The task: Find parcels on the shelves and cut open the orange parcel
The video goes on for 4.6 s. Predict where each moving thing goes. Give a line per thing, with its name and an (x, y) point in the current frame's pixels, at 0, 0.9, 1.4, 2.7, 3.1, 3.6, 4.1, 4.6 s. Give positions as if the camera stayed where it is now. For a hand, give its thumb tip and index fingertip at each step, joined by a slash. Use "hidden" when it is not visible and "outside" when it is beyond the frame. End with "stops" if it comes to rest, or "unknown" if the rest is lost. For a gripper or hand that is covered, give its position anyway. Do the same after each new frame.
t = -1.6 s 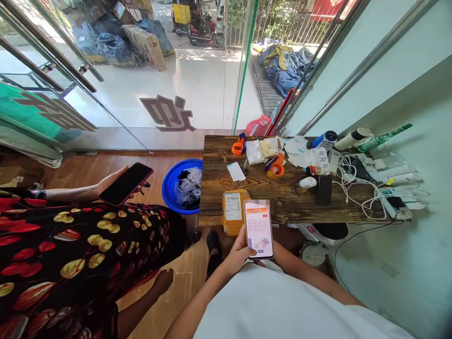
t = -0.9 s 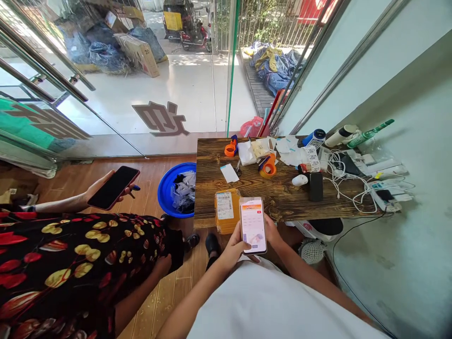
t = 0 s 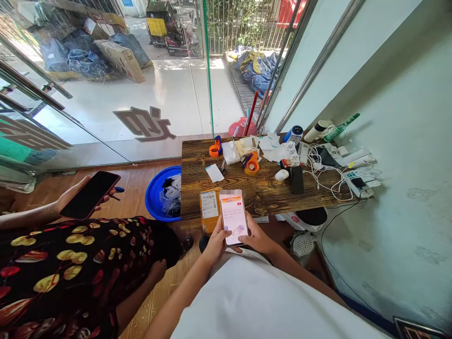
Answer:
left hand: (232, 233)/(228, 211) (232, 244)/(227, 212) (228, 239)/(223, 209) (227, 236)/(223, 208) (228, 237)/(224, 208) (227, 237)/(226, 210) (227, 237)/(227, 210) (230, 238)/(229, 212)
right hand: (239, 238)/(236, 212) (241, 208)/(235, 209) (243, 218)/(237, 209) (245, 208)/(238, 201) (238, 205)/(234, 203) (239, 197)/(236, 198) (239, 204)/(234, 203) (240, 200)/(238, 195)

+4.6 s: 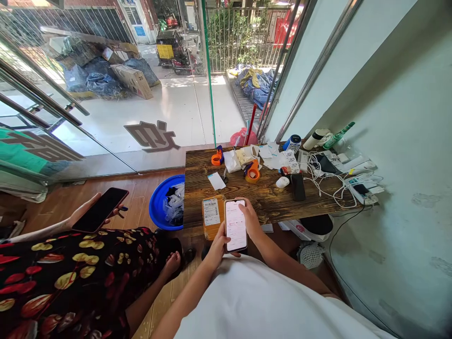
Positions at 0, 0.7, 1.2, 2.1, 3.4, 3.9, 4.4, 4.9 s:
left hand: (230, 241)/(230, 217) (227, 236)/(227, 214) (226, 234)/(225, 213) (224, 233)/(222, 211) (226, 238)/(224, 214) stops
right hand: (239, 205)/(237, 200) (248, 234)/(240, 219) (248, 233)/(240, 220) (245, 229)/(239, 215) (239, 209)/(233, 211) (237, 210)/(231, 209) stops

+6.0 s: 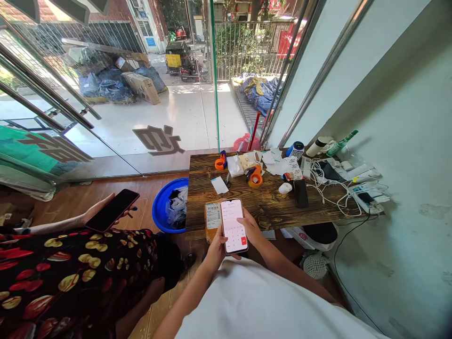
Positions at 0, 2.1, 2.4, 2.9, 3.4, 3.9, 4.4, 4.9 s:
right hand: (237, 220)/(233, 212) (244, 220)/(232, 224) (242, 227)/(237, 218) (241, 240)/(235, 216) (237, 240)/(233, 218) stops

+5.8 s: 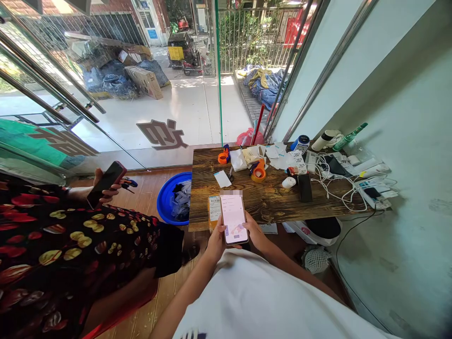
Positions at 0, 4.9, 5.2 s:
smartphone: (234, 218) (261, 204) (261, 204)

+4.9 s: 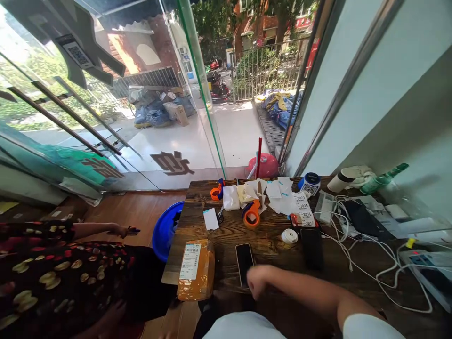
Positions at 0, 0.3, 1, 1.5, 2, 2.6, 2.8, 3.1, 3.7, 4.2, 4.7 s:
orange parcel: (196, 269) (195, 264) (185, 259) (177, 267) (174, 270) (180, 273) (178, 274) (173, 273) (171, 272) (171, 274) (173, 278)
scissors: (220, 215) (218, 211) (222, 217) (213, 252) (204, 285) (185, 310) (175, 312) (169, 311) (164, 306) (165, 305) (172, 312)

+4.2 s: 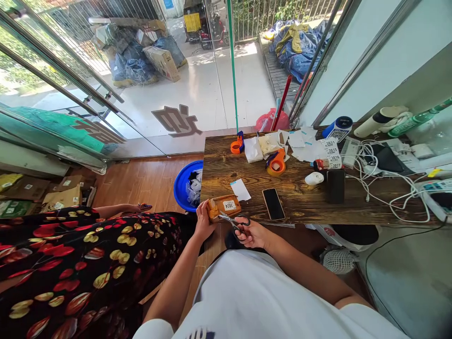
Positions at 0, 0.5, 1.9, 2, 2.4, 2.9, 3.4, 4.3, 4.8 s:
scissors: (234, 223) (241, 228) (230, 221) (229, 222) (225, 222) stops
left hand: (214, 221)/(210, 201) (217, 221)/(215, 202) (214, 213)/(215, 209) (213, 212)/(213, 209) (211, 213)/(212, 210) (209, 214)/(210, 212) (215, 210)/(216, 206) stops
right hand: (235, 219)/(238, 233) (243, 224)/(247, 236) (232, 218)/(232, 233) (231, 220)/(231, 234) (225, 215)/(227, 227) (228, 216)/(227, 230) stops

